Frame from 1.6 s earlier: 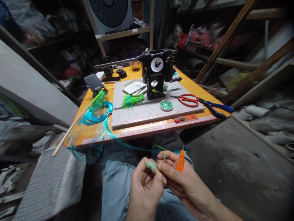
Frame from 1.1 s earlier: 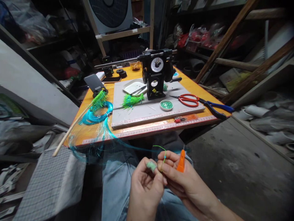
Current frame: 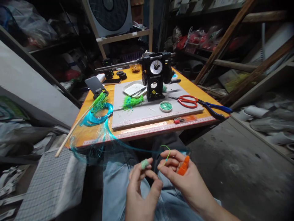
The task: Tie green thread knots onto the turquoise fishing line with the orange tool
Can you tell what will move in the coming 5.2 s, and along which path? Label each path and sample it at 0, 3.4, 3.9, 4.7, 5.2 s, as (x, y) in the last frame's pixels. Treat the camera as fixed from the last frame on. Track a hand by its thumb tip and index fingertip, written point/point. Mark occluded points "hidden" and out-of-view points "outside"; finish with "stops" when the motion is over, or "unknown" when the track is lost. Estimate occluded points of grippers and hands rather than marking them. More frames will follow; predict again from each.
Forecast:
orange needle tool: (184, 166) (169, 101) (165, 102) (181, 108) (189, 149)
green thread: (168, 153) hidden hidden (156, 156) (163, 163)
right hand: (160, 166)/(162, 156) (166, 104)/(164, 100) (163, 107)/(161, 103) (166, 116)/(166, 117) (166, 161)/(170, 148)

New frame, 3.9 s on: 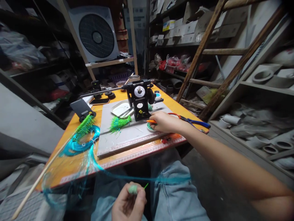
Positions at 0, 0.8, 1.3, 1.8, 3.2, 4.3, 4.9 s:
orange needle tool: (152, 122) (164, 130) (175, 177) (175, 180) (174, 181) (175, 189) (178, 190)
green thread: hidden (144, 190) (151, 198) (150, 200) (150, 202) (152, 199) (153, 201)
right hand: (150, 127)/(148, 122) (152, 139)/(151, 140) (154, 197)/(158, 177) (152, 199)/(157, 178) (152, 204)/(153, 176) (153, 196)/(155, 202) (161, 189)/(162, 192)

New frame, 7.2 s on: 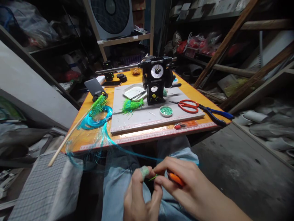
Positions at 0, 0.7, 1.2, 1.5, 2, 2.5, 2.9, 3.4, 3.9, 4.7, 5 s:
orange needle tool: (175, 179) (190, 187) (190, 176) (178, 180) (179, 177) (179, 178) (175, 191) (176, 190) (159, 175) (176, 187) (173, 183)
green thread: (153, 178) (158, 176) (160, 168) (156, 168) (156, 171) (155, 177) (151, 177) (151, 177) (153, 172) (155, 182) (154, 179)
left hand: (152, 180)/(150, 170) (162, 203)/(146, 165) (151, 174)/(152, 176) (156, 177)/(163, 175) (153, 177)/(157, 178) (156, 176)/(152, 180) (149, 170)/(147, 180) (148, 171)/(147, 179) (154, 173)/(151, 181) (151, 176)/(151, 182) (152, 177)/(153, 182)
right hand: (159, 178)/(155, 180) (173, 176)/(163, 174) (176, 167)/(168, 165) (165, 177)/(158, 180) (162, 176)/(162, 182) (159, 178)/(162, 187) (153, 208)/(154, 208) (154, 203)/(157, 202) (159, 180)/(151, 179) (165, 187)/(152, 185) (164, 184)/(151, 177)

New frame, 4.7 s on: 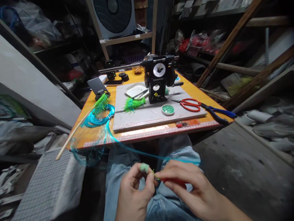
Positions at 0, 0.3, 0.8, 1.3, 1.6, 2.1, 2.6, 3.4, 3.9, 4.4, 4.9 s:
orange needle tool: (177, 182) (174, 179) (156, 168) (155, 173) (156, 175) (195, 137) (222, 111) (186, 175) (184, 176) (189, 159) (217, 105)
green thread: (157, 178) (156, 174) (150, 164) (149, 170) (150, 172) (148, 172) (145, 164) (156, 169) (158, 172) (161, 167) (154, 162)
blue and black handled pliers: (217, 113) (217, 113) (217, 113) (217, 113) (217, 113) (217, 113) (213, 111) (180, 177) (180, 179) (187, 165) (214, 108)
left hand: (152, 172)/(153, 177) (153, 173)/(155, 178) (146, 165)/(147, 169) (150, 166)/(146, 176) (152, 168)/(148, 180) (147, 171)/(144, 180) (140, 168)/(139, 180) (150, 175)/(147, 186) (156, 174)/(162, 178) (157, 169)/(165, 180) (153, 167)/(159, 184)
right hand: (166, 183)/(153, 180) (166, 179)/(153, 173) (159, 173)/(149, 169) (155, 176)/(152, 184) (159, 180)/(151, 181) (165, 179)/(149, 169) (209, 115)/(215, 109) (185, 187)/(176, 168) (183, 184)/(177, 178) (186, 166)/(182, 159) (205, 107)/(206, 106)

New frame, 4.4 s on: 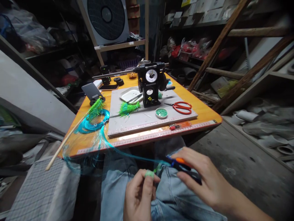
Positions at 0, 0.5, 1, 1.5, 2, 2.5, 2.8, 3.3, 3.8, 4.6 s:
orange needle tool: (181, 161) (206, 108) (204, 126) (175, 189) (176, 187) (174, 187) (186, 128) (181, 126) (172, 169) (164, 165)
green thread: (155, 171) (148, 166) (145, 168) (148, 176) (148, 177) (148, 178) (146, 175) (143, 169) (153, 175) (152, 178)
blue and black handled pliers: (179, 167) (203, 110) (210, 116) stops
red-handled scissors: (180, 107) (180, 107) (190, 125) (175, 200) (176, 197) (176, 198) (181, 132) (182, 108) stops
red-orange lighter: (180, 126) (180, 126) (180, 126) (180, 126) (180, 126) (180, 126) (180, 126) (177, 127) (169, 176) (169, 182)
left hand: (151, 173)/(159, 183) (147, 171)/(153, 188) (142, 174)/(150, 192) (147, 181)/(154, 202) (145, 181)/(154, 203) (147, 182)/(155, 205) (145, 178)/(153, 194) (137, 174)/(146, 187) (148, 182)/(155, 200) (150, 182)/(155, 200)
right hand: (179, 168)/(175, 162) (196, 110)/(197, 109) (190, 127)/(181, 121) (159, 209)/(159, 198) (160, 206)/(161, 198) (159, 211)/(162, 206) (177, 132)/(177, 124) (178, 129)/(175, 125) (164, 168)/(159, 176) (157, 162)/(157, 184)

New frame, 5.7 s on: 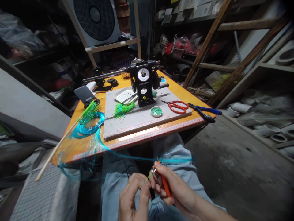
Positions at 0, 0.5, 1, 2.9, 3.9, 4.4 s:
orange needle tool: (159, 163) (173, 133) hidden (172, 178) (165, 185) (162, 184)
green thread: (148, 178) (149, 179) (149, 180) hidden (145, 188) (146, 187)
red-orange lighter: (163, 182) (170, 130) (166, 171) (171, 125) stops
right hand: (152, 161)/(153, 186) (172, 131)/(166, 124) (160, 155)/(159, 185) (170, 171)/(152, 165) (156, 188)/(149, 190) (156, 187)/(151, 192)

